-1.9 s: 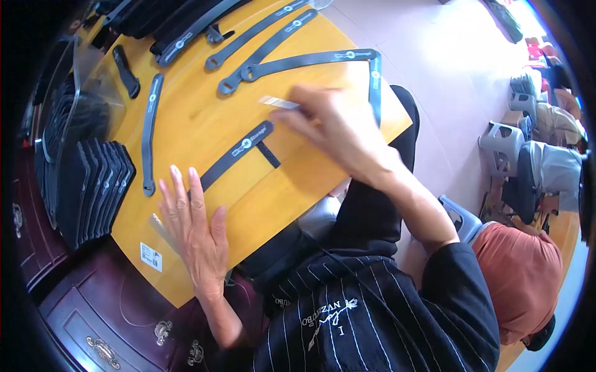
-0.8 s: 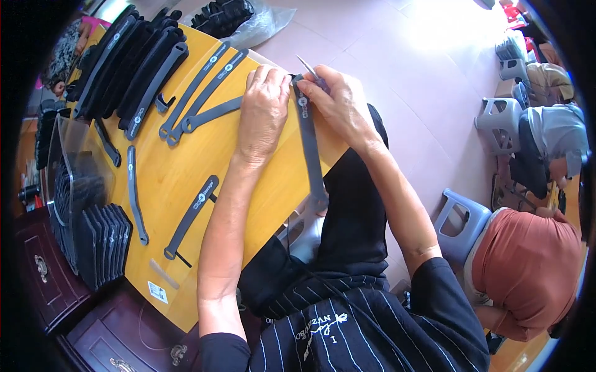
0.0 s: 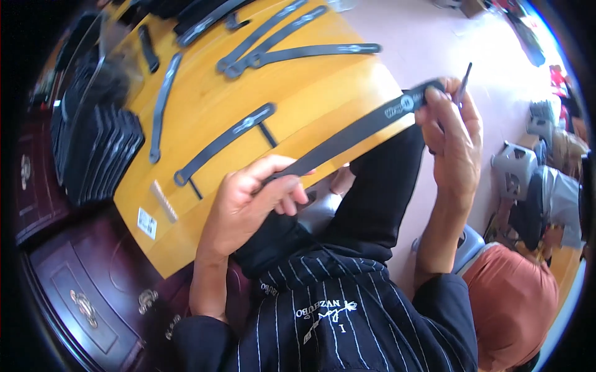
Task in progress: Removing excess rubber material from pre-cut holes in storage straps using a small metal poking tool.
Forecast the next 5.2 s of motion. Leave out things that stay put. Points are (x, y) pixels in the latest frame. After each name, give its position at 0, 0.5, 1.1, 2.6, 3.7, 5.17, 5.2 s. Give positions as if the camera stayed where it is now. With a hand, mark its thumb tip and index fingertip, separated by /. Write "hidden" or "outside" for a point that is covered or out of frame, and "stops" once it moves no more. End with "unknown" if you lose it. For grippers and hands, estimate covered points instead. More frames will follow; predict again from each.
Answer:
small metal poking tool: (463, 86) (318, 111) (313, 95) (318, 94) (305, 106) (252, 123) (243, 128)
gray storage strap: (354, 133) (228, 180) (226, 162) (236, 157) (235, 161) (229, 152) (229, 152)
left hand: (294, 178)/(303, 170) (182, 217)/(188, 200) (186, 193)/(178, 189) (190, 185)/(184, 183) (182, 190)/(173, 195) (184, 179)/(179, 183) (189, 176)/(183, 180)
right hand: (437, 90)/(431, 89) (302, 129)/(308, 131) (296, 118)/(309, 118) (297, 115)/(308, 117) (282, 121)/(299, 122) (245, 133)/(261, 123) (236, 141)/(254, 130)

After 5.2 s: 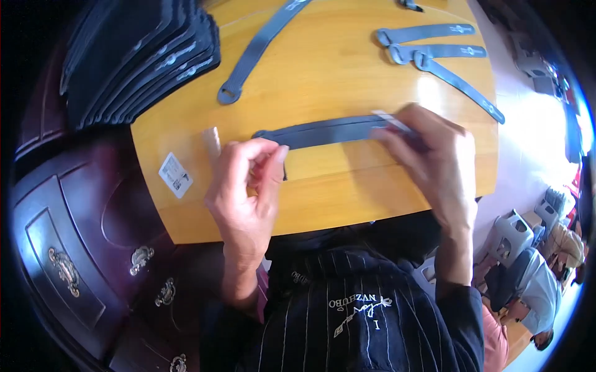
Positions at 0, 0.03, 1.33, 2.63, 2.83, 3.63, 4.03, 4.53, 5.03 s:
small metal poking tool: (399, 126) (386, 124) (459, 88) (470, 173) (448, 109) (458, 116) (449, 104) (429, 71) (529, 108)
gray storage strap: (463, 86) (463, 86) (459, 96) (457, 171) (434, 117) (438, 118) (435, 111) (427, 95) (502, 95)
left hand: (279, 145)/(269, 147) (290, 145)/(280, 146) (442, 65)/(459, 59) (393, 49)/(409, 42) (381, 46)/(398, 38) (377, 43)/(401, 35) (387, 123)/(399, 117) (384, 122)/(413, 118) (396, 136)/(411, 110)
right hand: (387, 131)/(405, 131) (372, 134)/(394, 133) (451, 98)/(461, 100) (466, 173)/(471, 165) (441, 127)/(445, 116) (448, 119)/(448, 101) (446, 110)/(448, 98) (441, 86)/(437, 75) (507, 110)/(502, 98)

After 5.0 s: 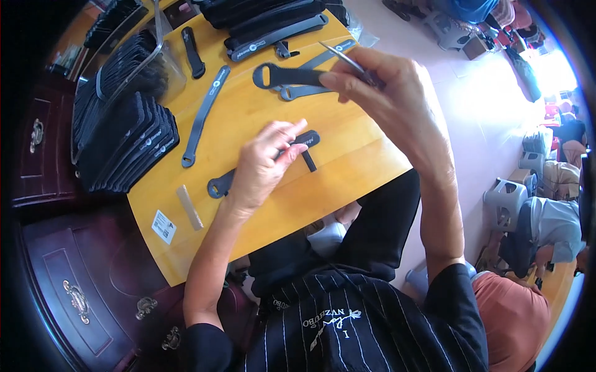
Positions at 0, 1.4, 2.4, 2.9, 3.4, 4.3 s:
small metal poking tool: (354, 65) (355, 134) (348, 129) (345, 131) (341, 130) (339, 125)
gray storage strap: (305, 77) (267, 175) (266, 170) (265, 168) (269, 164) (262, 168)
left hand: (301, 150)/(303, 127) (219, 197)/(212, 195) (222, 193)/(215, 196) (217, 196)/(214, 199) stops
right hand: (328, 82)/(334, 76) (336, 152)/(343, 152) (329, 141)/(339, 145) (324, 142)/(336, 145) (320, 143)/(336, 145) (322, 138)/(328, 137)

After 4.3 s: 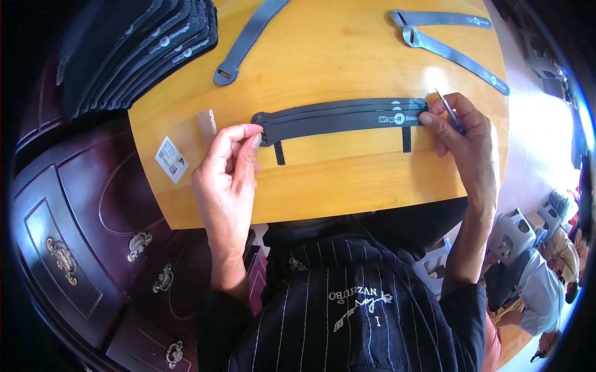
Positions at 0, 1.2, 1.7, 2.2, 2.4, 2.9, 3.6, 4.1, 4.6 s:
small metal poking tool: (451, 113) (427, 36) (451, 78) (478, 173) (479, 177) (461, 187) (469, 157) (465, 139) (465, 136)
gray storage strap: (458, 58) (477, 72) (493, 91) (501, 165) (500, 154) (380, 177) (351, 147) (348, 134) (346, 133)
gray storage strap: (441, 19) (441, 19) (468, 49) (458, 49) stops
left hand: (258, 142)/(254, 137) (400, 17)/(391, 11) (454, 59)/(443, 66) (409, 34)/(399, 7) (452, 161)/(444, 141) (303, 183)/(304, 178) (264, 156)/(260, 142) (265, 144)/(256, 134) (265, 141)/(256, 134)
right hand: (425, 114)/(430, 117) (420, 51)/(429, 40) (453, 87)/(457, 82) (463, 184)/(474, 172) (456, 190)/(476, 180) (442, 192)/(449, 187) (441, 159)/(445, 161) (440, 139)/(441, 139) (435, 132)/(438, 134)

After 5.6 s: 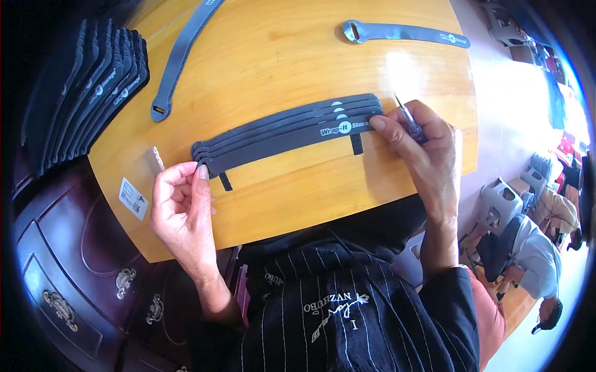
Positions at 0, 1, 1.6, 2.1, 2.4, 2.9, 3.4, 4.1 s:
small metal poking tool: (408, 117) (407, 97) (351, 106) (433, 35) (455, 73) (437, 172) (440, 143) (431, 133)
gray storage strap: (289, 141) (288, 138) (290, 129) stops
gray storage strap: (406, 33) (406, 33) (406, 33) (402, 34) (408, 59) (314, 187) (297, 159) (290, 151)
left hand: (203, 169)/(193, 168) (205, 166)/(197, 169) (217, 149)/(223, 147) (352, 30)/(344, 11) (353, 64)/(351, 54) (218, 221)/(227, 206) (217, 184)/(204, 173) (212, 174)/(200, 176)
right hand: (376, 123)/(388, 129) (375, 112)/(390, 115) (340, 121)/(357, 115) (430, 41)/(431, 33) (442, 81)/(445, 74) (400, 181)/(391, 170) (401, 148)/(410, 151) (398, 136)/(402, 140)

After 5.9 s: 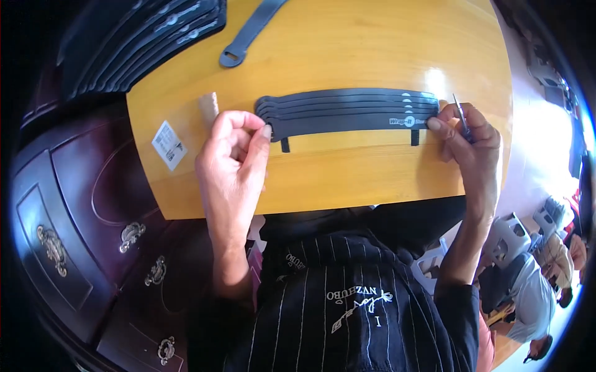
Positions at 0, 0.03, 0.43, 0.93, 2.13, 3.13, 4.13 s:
small metal poking tool: (462, 117) (460, 116) (439, 124) (442, 105) hidden hidden hidden
gray storage strap: (255, 24) (255, 24) (255, 24) (255, 24) hidden (304, 198) (314, 216)
left hand: (266, 134)/(260, 131) (267, 134)/(261, 131) (310, 131)/(304, 128) (286, 83)/(290, 96) (425, 184)/(396, 147) (361, 246)/(358, 230) (376, 254)/(370, 229)
right hand: (432, 122)/(438, 120) (432, 120)/(437, 119) (409, 123)/(422, 137) (425, 116)/(429, 117) (436, 224)/(467, 215) unknown

